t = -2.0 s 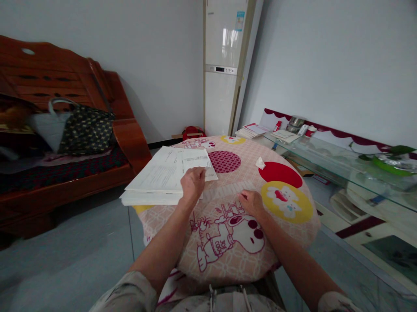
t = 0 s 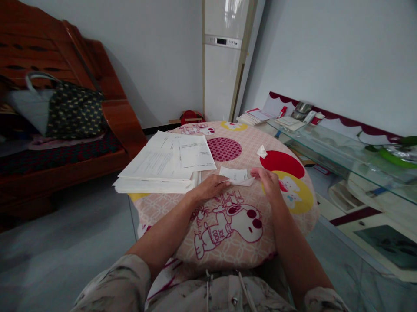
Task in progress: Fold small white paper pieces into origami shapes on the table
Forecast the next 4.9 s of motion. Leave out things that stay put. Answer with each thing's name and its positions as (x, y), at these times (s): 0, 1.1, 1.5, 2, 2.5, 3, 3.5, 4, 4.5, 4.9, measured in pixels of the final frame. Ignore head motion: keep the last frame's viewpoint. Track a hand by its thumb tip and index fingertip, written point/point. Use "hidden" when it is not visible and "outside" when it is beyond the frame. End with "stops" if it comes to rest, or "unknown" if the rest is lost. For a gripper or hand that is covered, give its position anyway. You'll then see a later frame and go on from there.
small white printed paper: (236, 177) (234, 186) (233, 187) (233, 186) (232, 186) (233, 186) (236, 186) stops
left hand: (230, 183)/(229, 186) (221, 181)/(219, 183) (220, 182)/(218, 185) (219, 181)/(218, 186) (219, 181)/(218, 185) (220, 181)/(226, 172) (229, 191)/(236, 188) stops
right hand: (257, 171)/(251, 172) (246, 185)/(247, 190) (246, 184)/(247, 188) (246, 183)/(247, 187) (246, 182)/(248, 185) (245, 182)/(247, 185) (247, 182)/(249, 185) (241, 191)/(239, 193) (245, 195)/(244, 195) (245, 190)/(244, 192)

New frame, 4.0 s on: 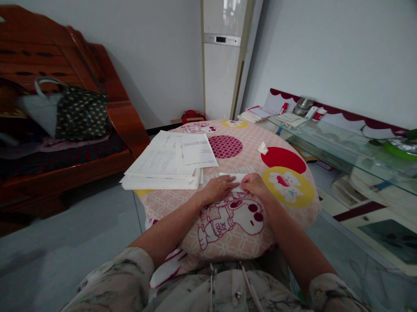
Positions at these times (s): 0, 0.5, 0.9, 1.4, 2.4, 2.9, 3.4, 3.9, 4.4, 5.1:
small white printed paper: (237, 180) (239, 181) (238, 181) (235, 180) (233, 180) (237, 178) (228, 180) stops
left hand: (231, 189)/(239, 185) (231, 189)/(238, 184) (231, 189)/(238, 185) (232, 190)/(235, 180) (218, 185)/(229, 175) (223, 187)/(233, 181) (233, 196)/(228, 198) (225, 179)/(222, 183) (225, 179)/(223, 176) (226, 179)/(221, 177)
right hand: (242, 187)/(240, 189) (246, 190)/(245, 191) (246, 186)/(245, 187) (238, 189)/(237, 189) (233, 192)/(234, 189) (233, 189)/(232, 192) (238, 196)/(235, 198) (238, 186)/(235, 182) (236, 190)/(232, 191) (237, 190)/(234, 193)

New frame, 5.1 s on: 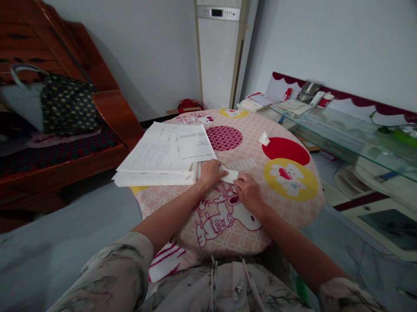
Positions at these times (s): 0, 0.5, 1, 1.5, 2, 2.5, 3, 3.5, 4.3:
left hand: (225, 172)/(220, 171) (226, 172)/(220, 170) (226, 172)/(220, 170) (225, 171)/(221, 167) (219, 171)/(222, 167) (225, 181)/(231, 183) (226, 185)/(233, 185) stops

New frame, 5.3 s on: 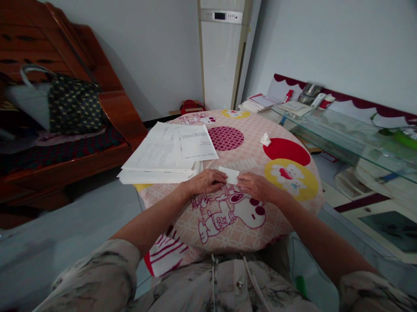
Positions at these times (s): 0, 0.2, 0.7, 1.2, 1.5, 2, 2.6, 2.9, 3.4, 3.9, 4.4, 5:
left hand: (223, 185)/(227, 186) (223, 185)/(227, 186) (219, 184)/(222, 187) (216, 180)/(216, 182) (219, 181)/(228, 180) (230, 188)/(228, 189) (227, 186)/(230, 179) (227, 185)/(231, 165) (224, 178)/(229, 180) (222, 183)/(229, 182) (230, 188)/(231, 188) (231, 188)/(229, 190)
right hand: (240, 187)/(238, 190) (241, 186)/(237, 188) (236, 187)/(233, 187) (236, 187)/(233, 186) (235, 184)/(235, 186) (238, 187)/(231, 186) (240, 178)/(237, 176) (239, 179)/(235, 175) (238, 181)/(231, 181) (238, 189)/(230, 187) (238, 188)/(230, 188) (237, 188)/(234, 191)

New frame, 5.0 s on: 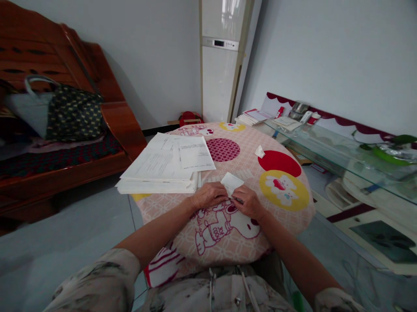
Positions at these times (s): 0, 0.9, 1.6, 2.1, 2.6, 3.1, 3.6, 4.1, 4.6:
left hand: (229, 199)/(226, 200) (225, 190)/(223, 194) (226, 190)/(224, 191) (225, 188)/(224, 189) (225, 189)/(224, 190) (225, 189)/(224, 190) (226, 189)/(224, 190) (225, 194)/(226, 186) (214, 188)/(222, 181)
right hand: (234, 198)/(231, 201) (244, 191)/(240, 180) (238, 205)/(230, 206) (239, 206)/(231, 208) (240, 205)/(232, 207) (236, 205)/(231, 206) (236, 205)/(229, 205) stops

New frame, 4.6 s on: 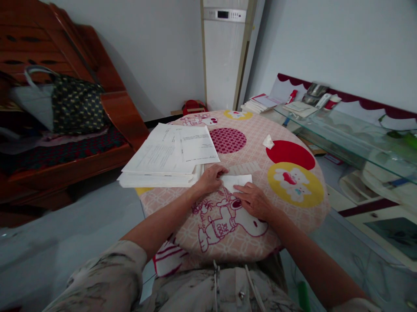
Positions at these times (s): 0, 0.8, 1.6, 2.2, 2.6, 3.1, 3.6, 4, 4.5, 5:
left hand: (218, 181)/(227, 174) (221, 186)/(232, 189) (228, 197)/(237, 195) (229, 199)/(240, 200) stops
right hand: (242, 199)/(232, 196) (238, 196)/(232, 197) (249, 197)/(241, 196) (239, 184)/(239, 188) (238, 182)/(239, 184) (238, 183)/(238, 184) (238, 182)/(239, 184) (238, 182)/(238, 184) (243, 185)/(241, 188) (244, 188)/(241, 187)

